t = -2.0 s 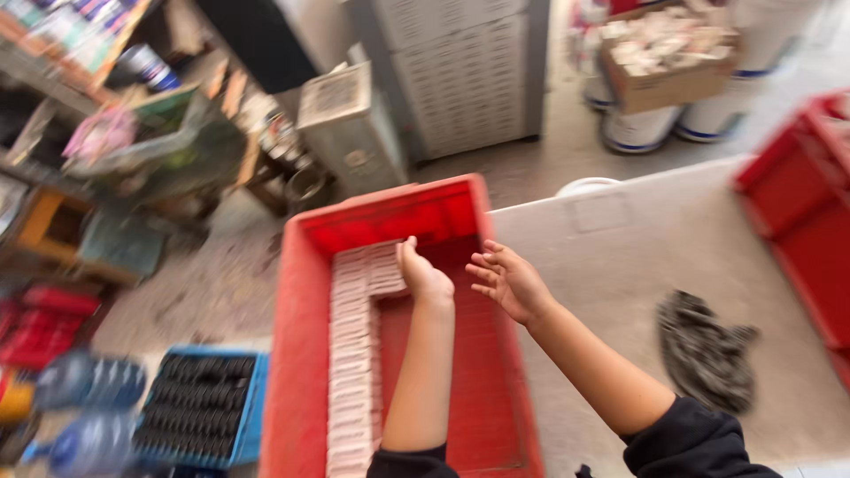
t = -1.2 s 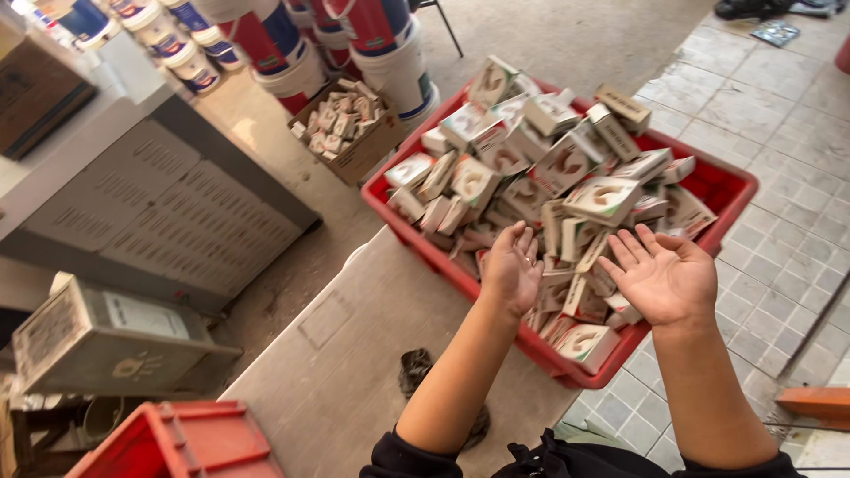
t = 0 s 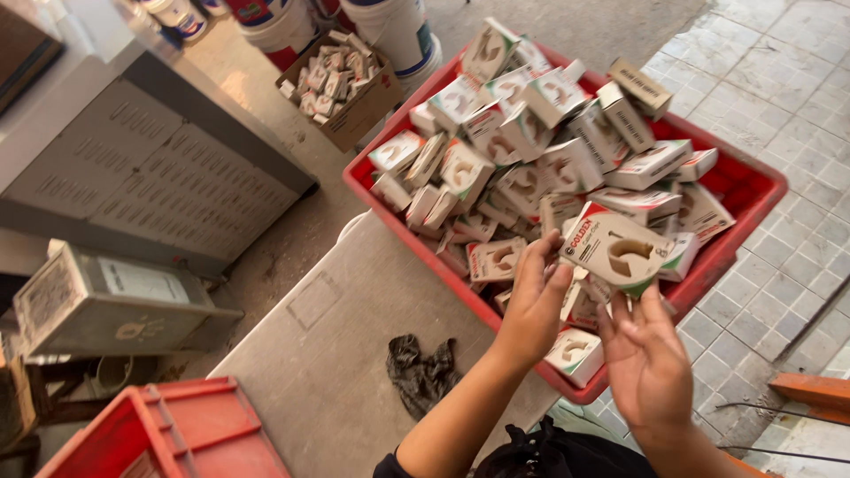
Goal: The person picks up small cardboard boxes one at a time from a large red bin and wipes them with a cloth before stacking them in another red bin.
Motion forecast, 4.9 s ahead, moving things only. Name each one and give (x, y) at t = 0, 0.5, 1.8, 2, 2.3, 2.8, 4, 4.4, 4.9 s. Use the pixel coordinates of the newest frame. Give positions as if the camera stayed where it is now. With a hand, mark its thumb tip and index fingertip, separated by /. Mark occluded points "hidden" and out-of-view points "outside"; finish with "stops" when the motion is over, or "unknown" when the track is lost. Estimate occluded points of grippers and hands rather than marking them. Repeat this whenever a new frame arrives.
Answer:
small white cardboard box: (616, 248) (360, 432) (388, 448) (376, 460) (373, 447) (380, 439) (379, 442) (380, 441) (378, 451)
dark checkered cloth: (422, 376) (422, 376) (403, 414) (423, 402) (414, 405) (419, 399) (421, 397) (425, 395) (429, 392)
left hand: (565, 269)/(557, 236) (352, 464)/(347, 453) (383, 477)/(369, 469) outside/(353, 473) outside/(354, 468) (389, 472)/(359, 446) (389, 476)/(347, 446) stops
right hand: (618, 327)/(638, 254) (378, 476)/(375, 412) (388, 378)/(386, 367) (368, 451)/(364, 442) outside outside/(369, 467) outside outside/(367, 462) outside/(383, 450)

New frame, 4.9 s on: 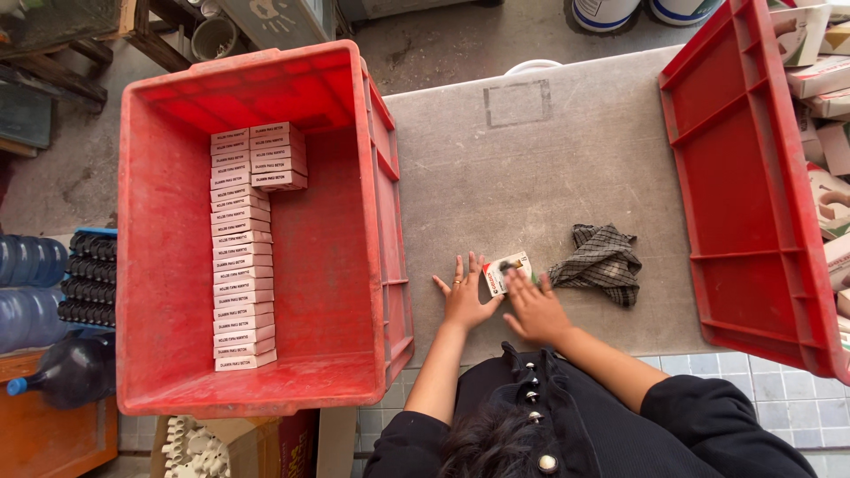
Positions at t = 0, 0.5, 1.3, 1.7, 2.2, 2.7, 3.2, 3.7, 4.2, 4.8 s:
small white cardboard box: (507, 274) (509, 273) (502, 275) (501, 273) (507, 268) (506, 269) (504, 271) (500, 274) (492, 254) (495, 254)
left hand: (503, 301)/(479, 254) (501, 297)/(478, 255) (500, 300)/(477, 255) (498, 299)/(477, 255) (498, 298)/(477, 254) (494, 299)/(473, 254) (500, 299)/(474, 254) (498, 301)/(470, 255) (487, 269)/(471, 248) (484, 271)/(471, 250)
right hand: (499, 312)/(503, 276) (526, 309)/(532, 275) (515, 275)/(500, 263) (513, 287)/(495, 262) (510, 309)/(493, 285) (518, 308)/(498, 285) (524, 305)/(510, 277) (525, 270)/(509, 254) (517, 273)/(498, 247) (505, 290)/(489, 249)

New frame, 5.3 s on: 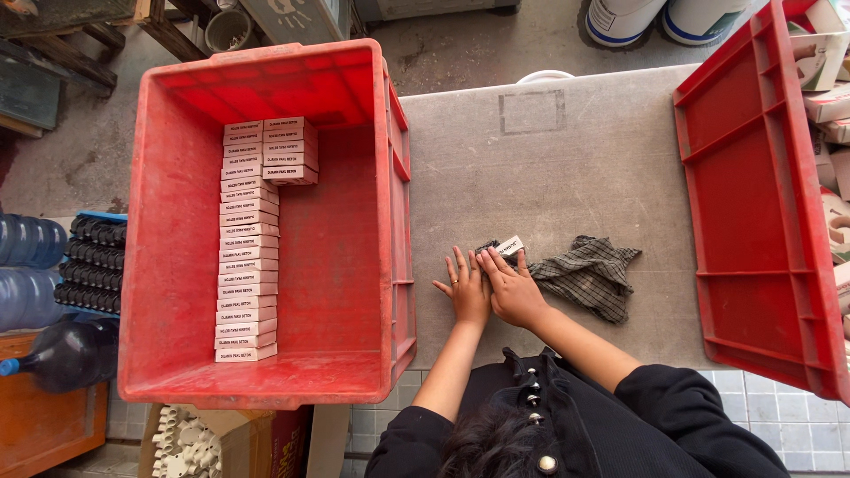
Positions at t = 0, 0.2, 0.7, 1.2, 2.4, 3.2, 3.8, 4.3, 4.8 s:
right hand: (500, 294)/(479, 257) (515, 299)/(489, 266) (517, 296)/(490, 263) (503, 295)/(479, 258) (539, 264)/(522, 249) (485, 285)/(474, 257) (498, 282)/(481, 259) (504, 273)/(477, 255) (508, 290)/(479, 270)

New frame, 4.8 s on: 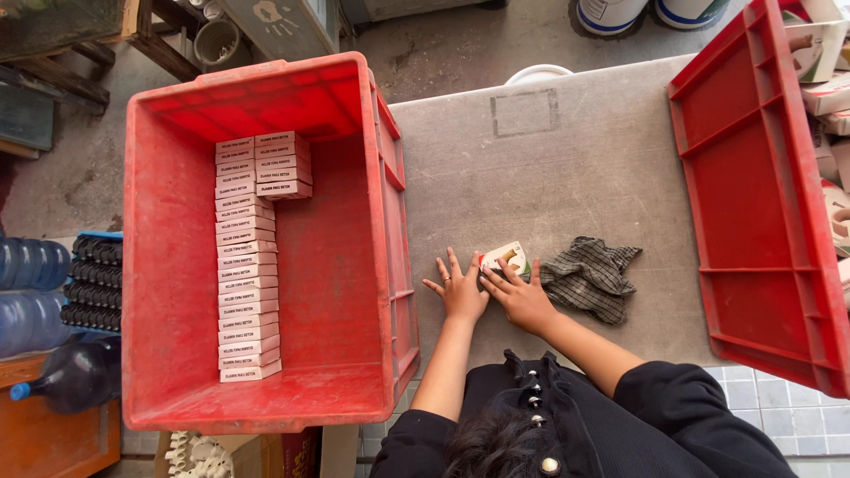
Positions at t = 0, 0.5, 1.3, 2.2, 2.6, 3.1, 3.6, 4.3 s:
small white cardboard box: (503, 262) (503, 262) (495, 270) (502, 269) (495, 271) (499, 262) (490, 267) (491, 277)
left hand: (488, 289)/(477, 255) (487, 286)/(477, 257) (494, 294)/(480, 259) (496, 297)/(480, 265) (494, 284)/(472, 263) (486, 290)/(473, 271) (486, 287)/(476, 270) (503, 298)/(466, 270)
right hand: (511, 299)/(480, 279) (512, 300)/(483, 280) (510, 276)/(498, 244) (535, 294)/(507, 268) (525, 274)/(502, 252) (501, 292)/(473, 277) (513, 285)/(480, 264) (513, 276)/(494, 249)

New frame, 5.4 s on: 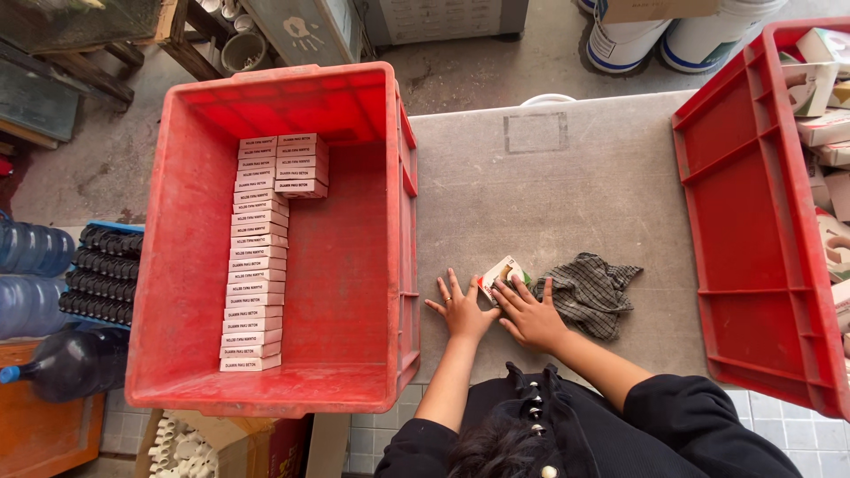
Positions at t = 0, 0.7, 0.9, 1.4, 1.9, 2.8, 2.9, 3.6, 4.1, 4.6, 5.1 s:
small white cardboard box: (503, 278) (503, 296) (501, 296) (515, 265) (339, 258) (294, 199) (294, 199) (298, 198) (292, 197) (285, 198) (280, 195)
left hand: (501, 311)/(476, 278) (496, 323)/(476, 282) (492, 310)/(461, 279) (497, 275)/(485, 250) (329, 304)/(303, 286) (312, 207)/(296, 205) (313, 209)/(298, 208) (308, 209)/(298, 211) (302, 209)/(295, 209) (287, 202)/(288, 208) (276, 195)/(291, 198)
right hand: (499, 321)/(491, 292) (566, 285)/(563, 261) (522, 285)/(525, 276) (540, 267)/(546, 253) (392, 299)/(396, 272) (302, 217)/(320, 198) (302, 216)/(318, 195) (325, 194)/(343, 175) (303, 198)/(324, 169) (302, 212)/(305, 176) (309, 216)/(299, 181)

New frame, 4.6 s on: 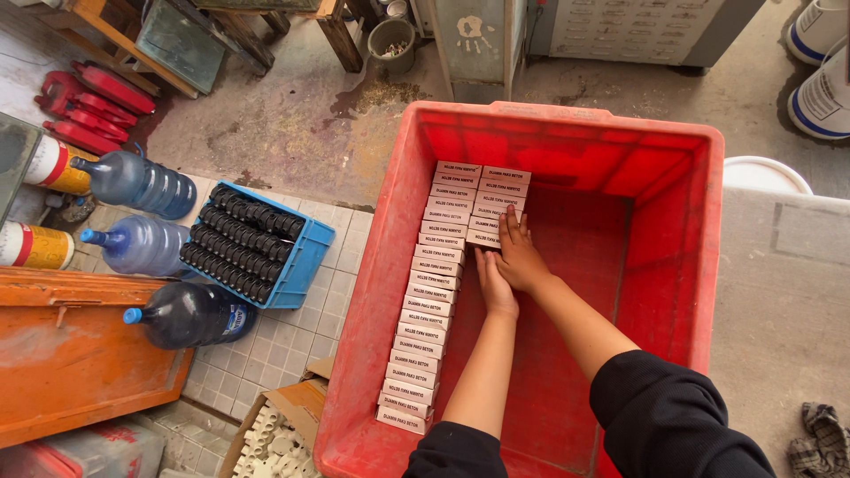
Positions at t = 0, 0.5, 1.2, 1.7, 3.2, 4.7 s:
small white cardboard box: hidden hidden hidden hidden outside (719, 424)
left hand: (488, 248)/(475, 247) (486, 241)/(484, 239) (498, 249)/(491, 250) outside outside (691, 440)/(677, 406)
right hand: (490, 256)/(501, 215) (506, 267)/(501, 223) (545, 244)/(556, 225) outside outside (768, 441)/(763, 417)

